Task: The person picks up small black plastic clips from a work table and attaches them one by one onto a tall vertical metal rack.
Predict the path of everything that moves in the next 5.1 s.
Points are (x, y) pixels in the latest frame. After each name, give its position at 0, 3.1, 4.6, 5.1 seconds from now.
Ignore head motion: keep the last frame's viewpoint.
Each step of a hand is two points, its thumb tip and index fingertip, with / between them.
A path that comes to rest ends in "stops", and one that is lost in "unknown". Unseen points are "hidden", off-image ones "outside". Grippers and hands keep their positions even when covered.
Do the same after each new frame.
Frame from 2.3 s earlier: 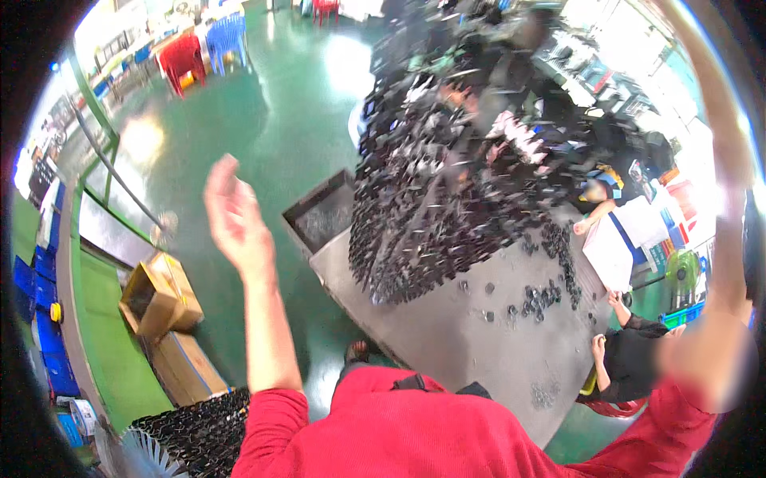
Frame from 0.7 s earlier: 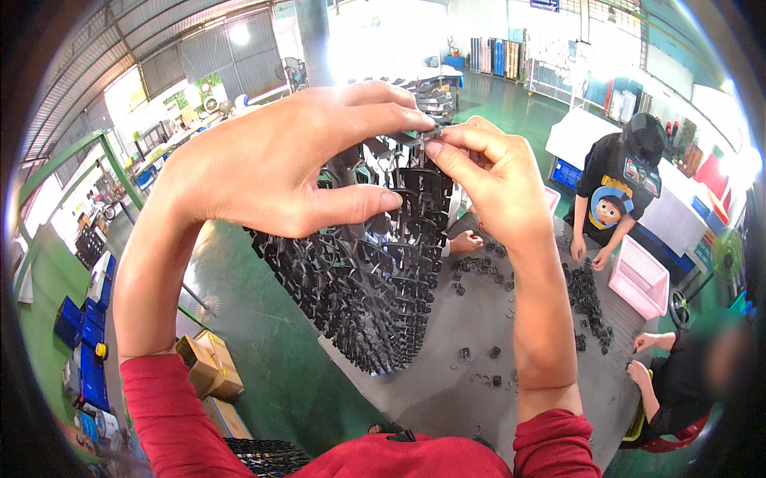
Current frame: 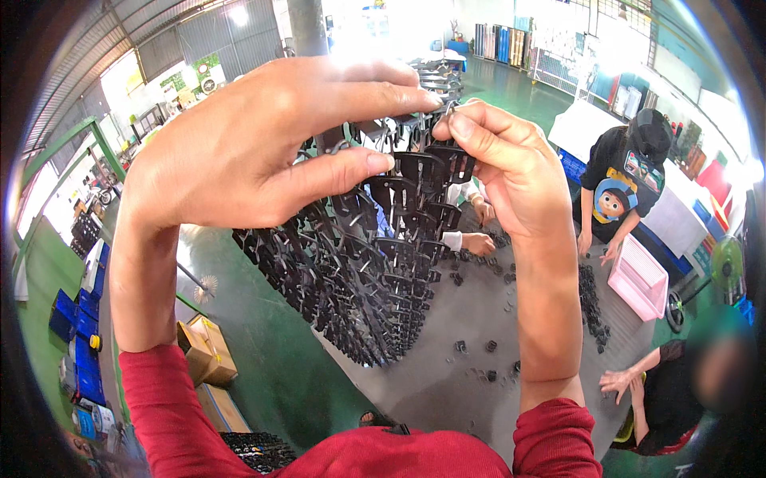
tall metal rack hung with black clips: (359, 245) hidden (413, 252) (404, 280)
right hand: (454, 123)/(435, 130) (522, 368)/(524, 364) (528, 353)/(530, 337) (508, 156)/(498, 132)

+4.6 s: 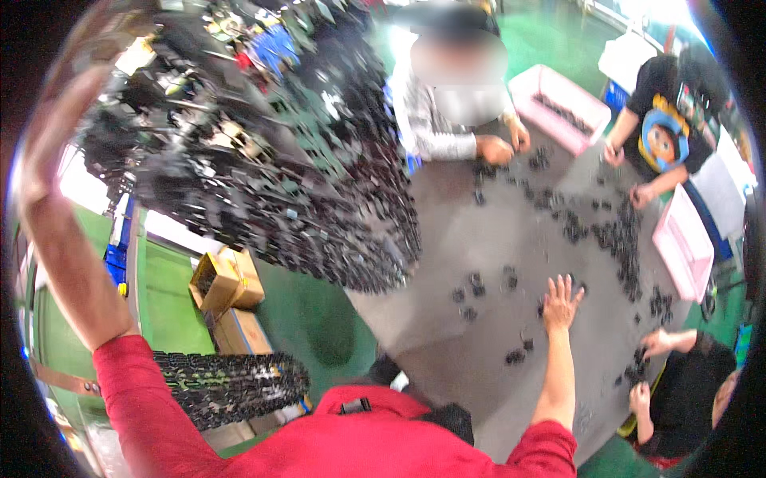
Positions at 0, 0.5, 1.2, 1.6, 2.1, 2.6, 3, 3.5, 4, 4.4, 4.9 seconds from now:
tall metal rack hung with black clips: (275, 149) (172, 197) (109, 219) (108, 214) (110, 210) (114, 197) (113, 187) (123, 192) (123, 194) (118, 206) (121, 205)
string of black plastic clips: hidden hidden (238, 23) (234, 20) (239, 13) (231, 18) (230, 8) (240, 2) (236, 10) (218, 17) (205, 25)
right hand: (548, 297)/(552, 279) outside outside outside outside outside outside outside outside outside outside

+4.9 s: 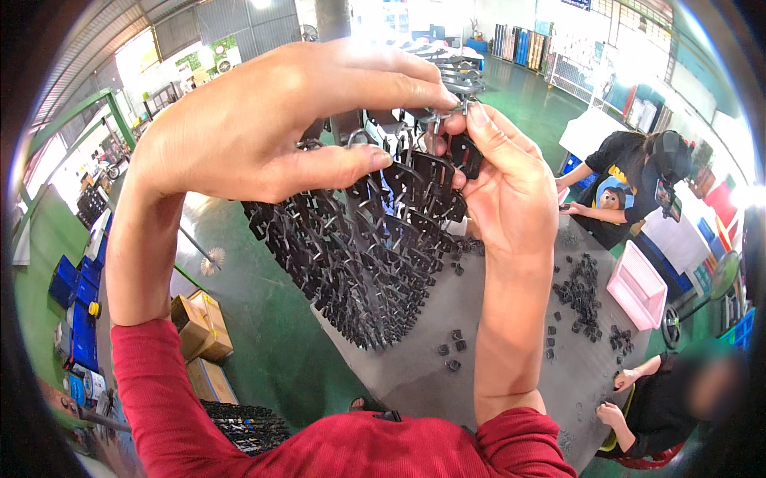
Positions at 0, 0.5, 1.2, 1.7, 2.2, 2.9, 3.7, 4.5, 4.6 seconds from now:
tall metal rack hung with black clips: (357, 225) (360, 218) (364, 215) (359, 207) (335, 200) (351, 219) (346, 228) (358, 206) (355, 205)
string of black plastic clips: (464, 155) (461, 151) (472, 150) (516, 148) (588, 223) hidden hidden hidden hidden
string of black plastic clips: hidden hidden hidden hidden hidden (440, 131) (462, 149) hidden hidden
left hand: (353, 159)/(435, 93) (376, 147)/(446, 93) (375, 146)/(458, 93) (393, 143)/(466, 85) (400, 117)/(425, 47) (391, 155)/(442, 69) (361, 154)/(438, 92) (414, 117)/(448, 59) (411, 121)/(447, 56)
right hand: (484, 111)/(450, 120) (473, 109)/(445, 120) (483, 109)/(472, 107) (533, 112)/(521, 111) (604, 203)/(595, 203) (455, 94)/(428, 86) (470, 92)/(448, 112) (588, 252)/(592, 256) (583, 243)/(587, 246)

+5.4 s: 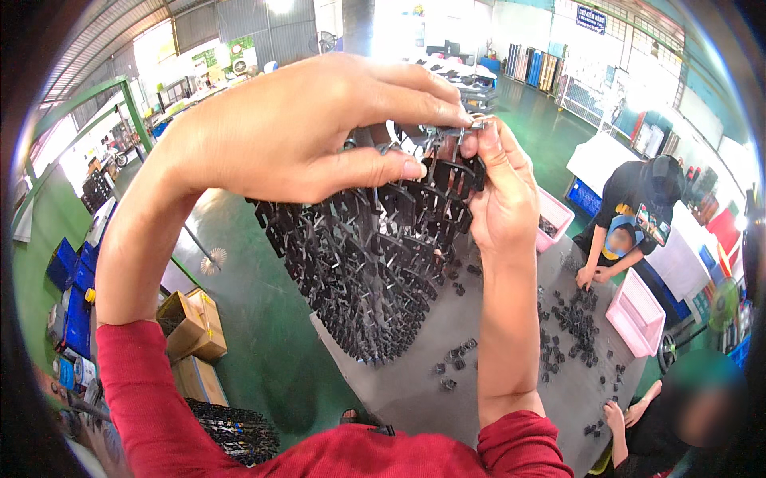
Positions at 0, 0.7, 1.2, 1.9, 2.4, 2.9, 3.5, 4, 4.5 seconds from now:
tall metal rack hung with black clips: (365, 237) (374, 238) (373, 221) (362, 259) (367, 236) (373, 237) (385, 248) (349, 241) (352, 231)
string of black plastic clips: (469, 173) (500, 180) (483, 179) (536, 210) hidden hidden hidden hidden hidden
string of black plastic clips: hidden hidden hidden hidden hidden (476, 176) (494, 186) (597, 238) hidden
left hand: (397, 169)/(457, 116) (419, 171)/(477, 123) (402, 169)/(466, 119) (481, 189)/(520, 141) (470, 156)/(487, 100) (428, 189)/(483, 116) (422, 187)/(468, 117) (450, 178)/(441, 87) (392, 168)/(434, 97)
right hand: (493, 120)/(466, 147) (514, 129)/(492, 154) (503, 127)/(477, 146) (556, 168)/(542, 168) (589, 281)/(596, 285) (512, 141)/(468, 134) (509, 141)/(481, 159) (608, 220)/(604, 224) (491, 134)/(457, 132)

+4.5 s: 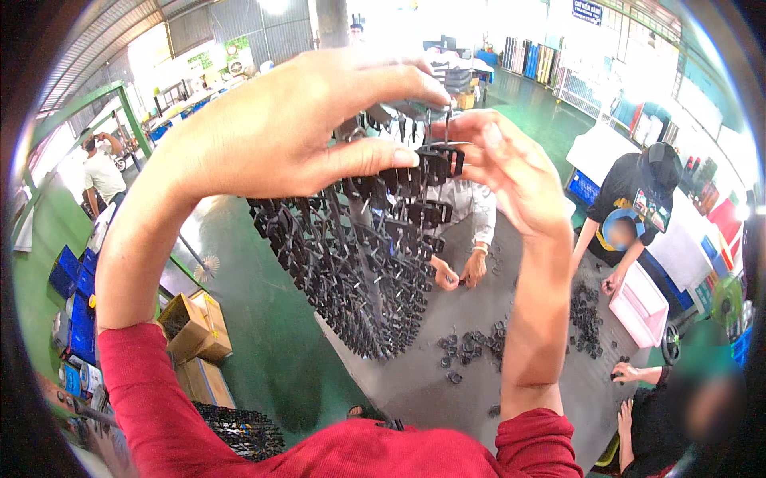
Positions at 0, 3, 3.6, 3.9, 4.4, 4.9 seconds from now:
string of black plastic clips: hidden hidden (431, 146) (428, 154) (444, 165) (540, 200)
right hand: (493, 130)/(459, 128) (516, 309)/(515, 306) (435, 113)/(421, 109) (431, 119)/(418, 114) (452, 124)/(439, 116) (561, 168)/(545, 165)

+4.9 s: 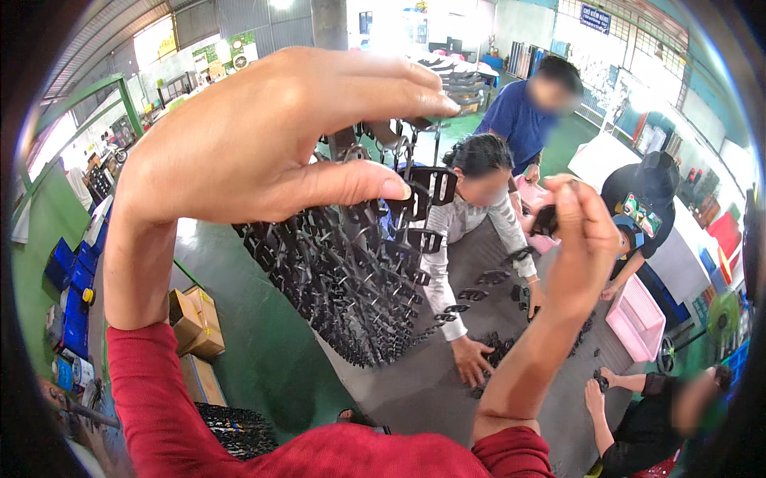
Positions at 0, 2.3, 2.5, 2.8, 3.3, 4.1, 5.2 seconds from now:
tall metal rack hung with black clips: (347, 245) hidden (353, 257) (385, 266) (376, 262) (364, 261) (375, 254)
string of black plastic clips: hidden (522, 294) (482, 364) hidden hidden hidden hidden
right hand: (570, 188)/(552, 184) (604, 203)/(595, 193) (601, 269)/(601, 266) (555, 239)/(557, 220) (473, 141)/(461, 128) (587, 284)/(594, 274) (511, 142)/(497, 134)

